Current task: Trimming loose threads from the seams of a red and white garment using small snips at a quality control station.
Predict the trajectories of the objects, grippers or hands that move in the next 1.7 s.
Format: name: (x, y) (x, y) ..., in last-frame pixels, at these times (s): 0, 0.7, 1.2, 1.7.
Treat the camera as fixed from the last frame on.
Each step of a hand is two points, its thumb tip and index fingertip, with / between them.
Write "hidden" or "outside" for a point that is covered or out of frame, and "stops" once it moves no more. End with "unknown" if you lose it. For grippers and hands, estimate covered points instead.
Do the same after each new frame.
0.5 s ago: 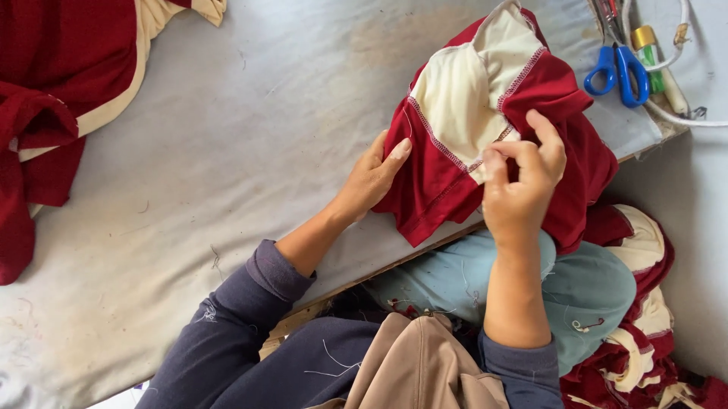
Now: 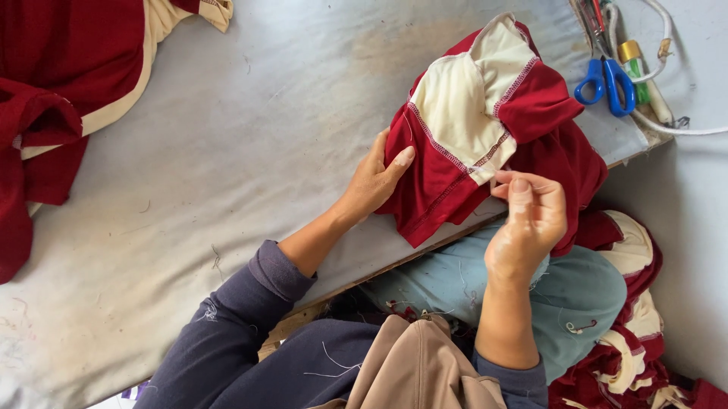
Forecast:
small tuft of red thread: (507, 175) (497, 189) (495, 194) (491, 195)
left hand: (419, 148)/(407, 127) (418, 153)/(399, 117) (418, 153)/(399, 116) (442, 197)/(436, 147)
right hand: (519, 178)/(515, 179) (510, 191)/(492, 186) stops

